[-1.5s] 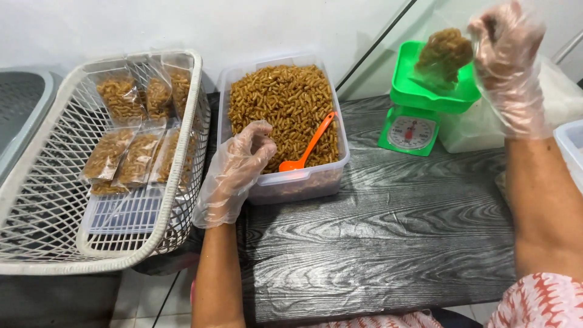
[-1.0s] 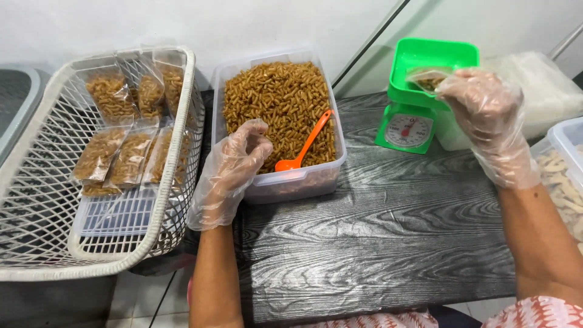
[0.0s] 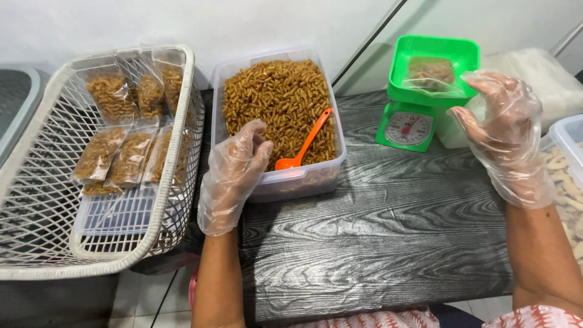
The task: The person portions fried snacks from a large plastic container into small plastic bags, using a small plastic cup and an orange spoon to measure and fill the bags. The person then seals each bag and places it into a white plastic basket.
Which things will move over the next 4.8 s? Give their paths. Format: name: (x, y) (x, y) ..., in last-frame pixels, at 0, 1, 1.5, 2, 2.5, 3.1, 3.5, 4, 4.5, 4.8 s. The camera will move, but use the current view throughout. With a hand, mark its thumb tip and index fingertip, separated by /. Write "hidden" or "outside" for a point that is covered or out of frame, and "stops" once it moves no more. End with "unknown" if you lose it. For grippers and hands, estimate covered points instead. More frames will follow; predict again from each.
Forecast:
clear bag of fried snacks: (430, 73) (430, 72) (443, 47) (390, 91) (318, 151) (274, 214) (283, 220) (279, 223) stops
orange plastic spoon: (303, 149) (303, 149) (303, 149) (303, 149) (303, 149) (303, 149) (300, 156) (303, 157) (300, 157) (315, 157)
left hand: (268, 143)/(266, 130) (269, 145)/(269, 134) (268, 144)/(267, 134) (270, 147)/(266, 131) (263, 147)/(248, 124) (295, 209)/(237, 197) (312, 222)/(253, 196) (305, 229)/(255, 199) (312, 228)/(254, 199) (309, 223)/(252, 199)
right hand: (453, 103)/(471, 79) (448, 86)/(456, 91) (495, 10)/(492, 14) unknown

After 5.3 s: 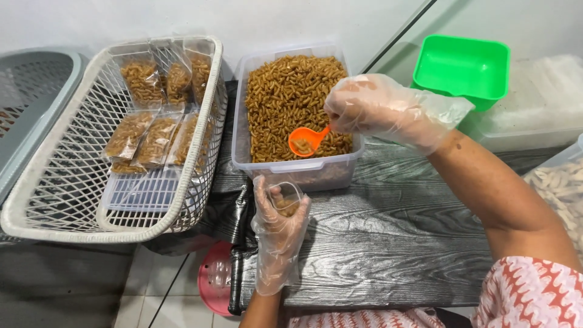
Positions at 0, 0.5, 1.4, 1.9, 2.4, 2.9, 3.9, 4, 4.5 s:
orange plastic spoon: (318, 138) (287, 159) (314, 144) (341, 145) (320, 136) (289, 172) (321, 145) (317, 151) (305, 157)
left hand: (310, 200)/(264, 178) (304, 196)/(256, 175) (309, 205)/(259, 185) (311, 205)/(259, 184) (310, 203)/(258, 183) (310, 203)/(258, 187) (312, 215)/(258, 190) (312, 215)/(259, 190) (319, 218)/(266, 190)
right hand: (343, 132)/(347, 124) (320, 148)/(327, 157) (317, 131)/(327, 135) (348, 144)/(347, 128) (351, 136)/(355, 124) (315, 165)/(323, 170) (325, 133)/(331, 127) (324, 131)/(326, 128) (289, 219)/(305, 206)

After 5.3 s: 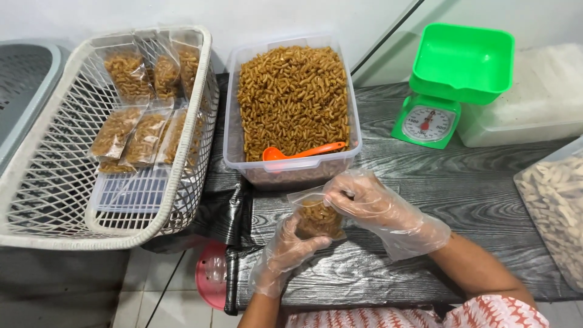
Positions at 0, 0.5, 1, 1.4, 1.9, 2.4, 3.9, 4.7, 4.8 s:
clear bag of fried snacks: (318, 217) (346, 201) (504, 31) (472, 45) (457, 67) (459, 68) (504, 16) (313, 231) (312, 232)
left hand: (331, 239)/(323, 200) (329, 239)/(322, 204) (329, 234)/(328, 209) (328, 232)/(328, 207) (329, 233)/(329, 209) (329, 233)/(330, 211) (324, 226)/(324, 206) (310, 212)/(321, 195) (309, 211)/(315, 199)
right hand: (328, 193)/(331, 201) (369, 184)/(364, 184) (575, 12)/(581, 34) (520, 18)/(520, 31) (468, 85)/(473, 81) (485, 81)/(494, 85) (578, 13)/outside (315, 201)/(313, 199) (316, 200)/(319, 206)

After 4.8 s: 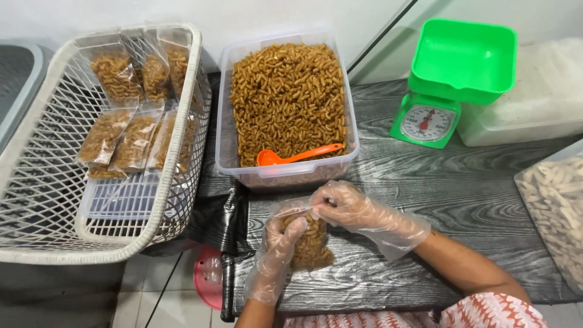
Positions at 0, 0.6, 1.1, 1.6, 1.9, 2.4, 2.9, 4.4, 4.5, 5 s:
clear bag of fried snacks: (308, 239) (311, 240) (310, 241) (310, 231) (310, 232) (295, 193) (92, 80) (174, 105) stops
left hand: (304, 219)/(311, 205) (295, 211)/(314, 212) (286, 221)/(314, 202) (319, 242)/(313, 206) (328, 246)/(328, 215) (313, 237)/(312, 225) (302, 238)/(304, 227) (313, 219)/(315, 211) (319, 218)/(322, 210) (373, 207)/(377, 202)
right hand: (312, 206)/(315, 211) (314, 207)/(315, 211) (312, 209)/(317, 219) (317, 212)/(323, 218) (319, 216)/(320, 214) (319, 168)/(317, 172) (144, 32)/(143, 49) (441, 136)/(432, 127) (493, 113)/(485, 108) (517, 104)/(513, 89)

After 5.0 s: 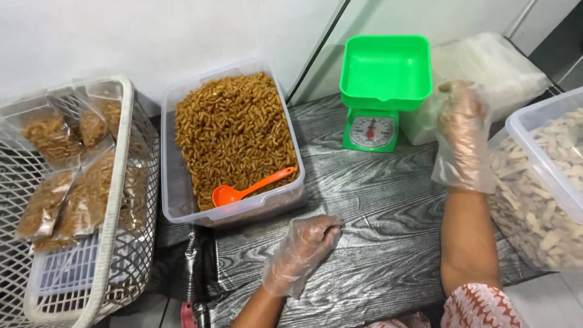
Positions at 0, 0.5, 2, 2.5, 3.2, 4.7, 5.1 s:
stack of empty clear plastic bags: hidden hidden hidden hidden hidden (504, 43) (501, 22)
right hand: (450, 102)/(444, 88) (408, 94)/(423, 102) (493, 60)/(502, 65) (484, 70)/(493, 66) (482, 62)/(496, 53) (535, 40)/(542, 18) outside/(536, 24)

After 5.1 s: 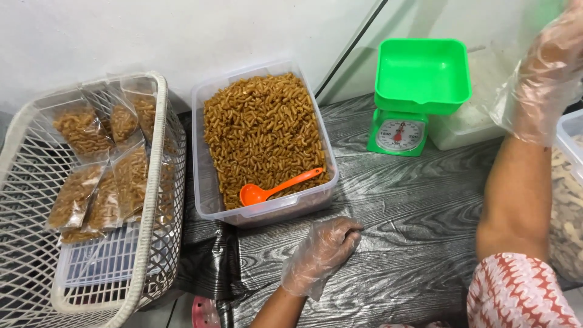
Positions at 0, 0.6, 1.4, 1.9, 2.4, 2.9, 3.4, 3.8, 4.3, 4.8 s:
stack of empty clear plastic bags: (537, 27) (404, 74) (325, 204) (320, 252) (311, 256) (303, 253) (304, 254) (301, 258) (301, 254) (296, 256)
left hand: (358, 233)/(361, 229) (357, 232)/(359, 226) (348, 216)/(352, 212) (304, 246)/(315, 217) (303, 244)/(300, 231) (353, 262)/(316, 212) (349, 273)/(294, 219) (345, 271)/(286, 230) (344, 261)/(293, 234) (312, 252)/(302, 242)
right hand: outside/(575, 30) (443, 70)/(446, 49) (367, 193)/(362, 190) (346, 249)/(327, 249) (352, 230)/(362, 228) (350, 246)/(351, 235) (336, 246)/(329, 230) (319, 251)/(313, 237) (326, 232)/(320, 233) (314, 258)/(309, 259)

